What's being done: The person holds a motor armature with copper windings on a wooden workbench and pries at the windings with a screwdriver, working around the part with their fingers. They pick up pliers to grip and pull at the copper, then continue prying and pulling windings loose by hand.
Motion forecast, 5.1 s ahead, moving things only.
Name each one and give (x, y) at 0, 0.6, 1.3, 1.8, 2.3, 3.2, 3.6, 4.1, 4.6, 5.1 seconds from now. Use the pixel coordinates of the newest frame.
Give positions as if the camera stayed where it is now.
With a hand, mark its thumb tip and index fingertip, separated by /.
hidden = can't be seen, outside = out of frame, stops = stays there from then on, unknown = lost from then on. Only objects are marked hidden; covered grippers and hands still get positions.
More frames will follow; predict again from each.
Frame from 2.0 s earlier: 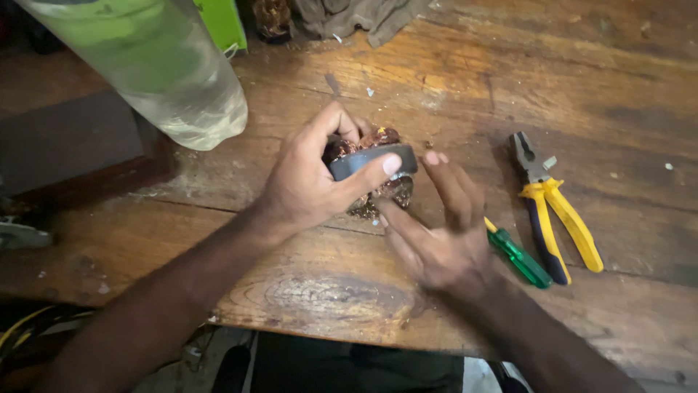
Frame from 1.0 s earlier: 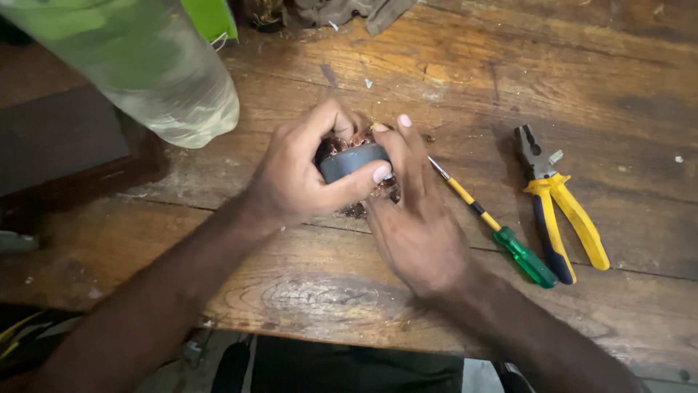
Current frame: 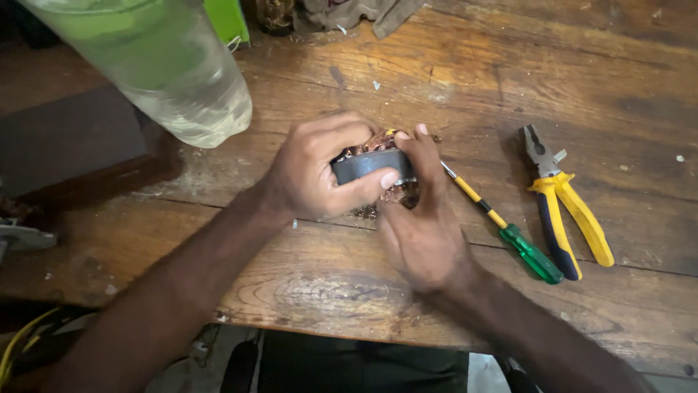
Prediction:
left hand: (390, 180)/(369, 155) (382, 163)/(353, 161) (376, 157)/(369, 180) (372, 157)/(371, 180) (396, 180)/(393, 181) (375, 163)/(362, 159) (375, 166)/(357, 172) (376, 167)/(354, 169) (373, 167)/(354, 156) (371, 162)/(357, 165)
right hand: (386, 211)/(382, 202) (398, 211)/(391, 196) (424, 189)/(427, 178) (389, 206)/(456, 135) (395, 197)/(415, 127) (396, 197)/(429, 128) (396, 193)/(424, 135) (395, 194)/(424, 131) (397, 194)/(422, 134) (395, 195)/(418, 138)

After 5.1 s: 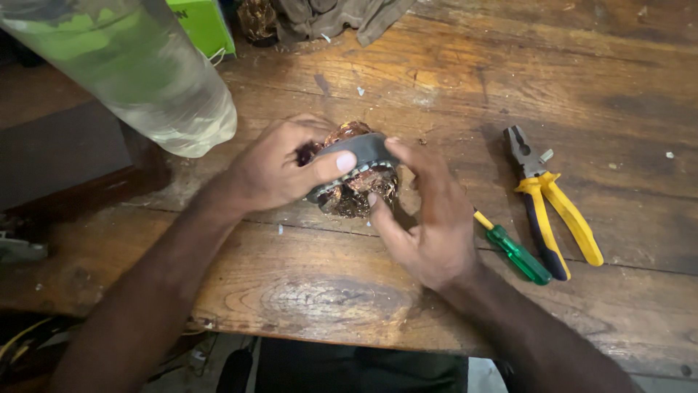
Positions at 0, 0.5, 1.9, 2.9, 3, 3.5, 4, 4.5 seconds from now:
left hand: (351, 167)/(340, 171) (349, 164)/(342, 161) (345, 171)/(347, 171) (365, 179)/(370, 177) (365, 182)/(370, 176) (361, 178)/(363, 176) (357, 165)/(359, 168) (361, 173)/(350, 184)
right hand: (376, 199)/(394, 142) (375, 198)/(396, 142) (377, 199)/(391, 144) (380, 199)/(389, 144) (378, 201)/(388, 146) (373, 203)/(386, 145) (355, 202)/(388, 114) (357, 190)/(372, 117)

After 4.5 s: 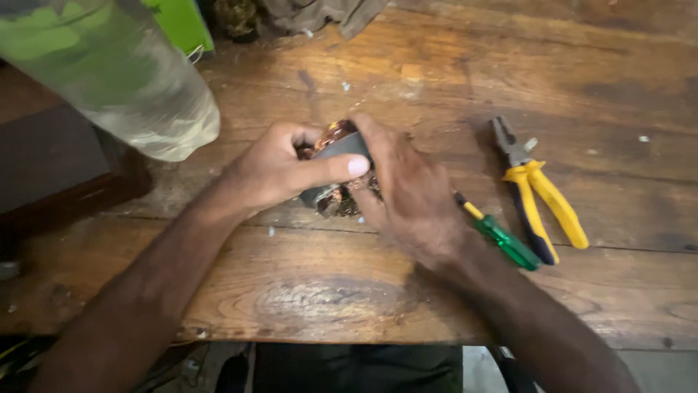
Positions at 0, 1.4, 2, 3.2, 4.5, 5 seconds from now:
grey motor armature with copper windings: (341, 165) (353, 174) (352, 180) (352, 182) (348, 187) (353, 190)
left hand: (352, 169)/(341, 180) (358, 204)/(353, 148) (347, 198)/(360, 185) (365, 193)/(356, 191) (361, 203)/(359, 202) (369, 204)/(372, 190)
right hand: (349, 186)/(361, 111) (378, 197)/(388, 127) (373, 207)/(370, 125) (370, 195)/(371, 126) (359, 214)/(370, 130) (371, 197)/(371, 141)

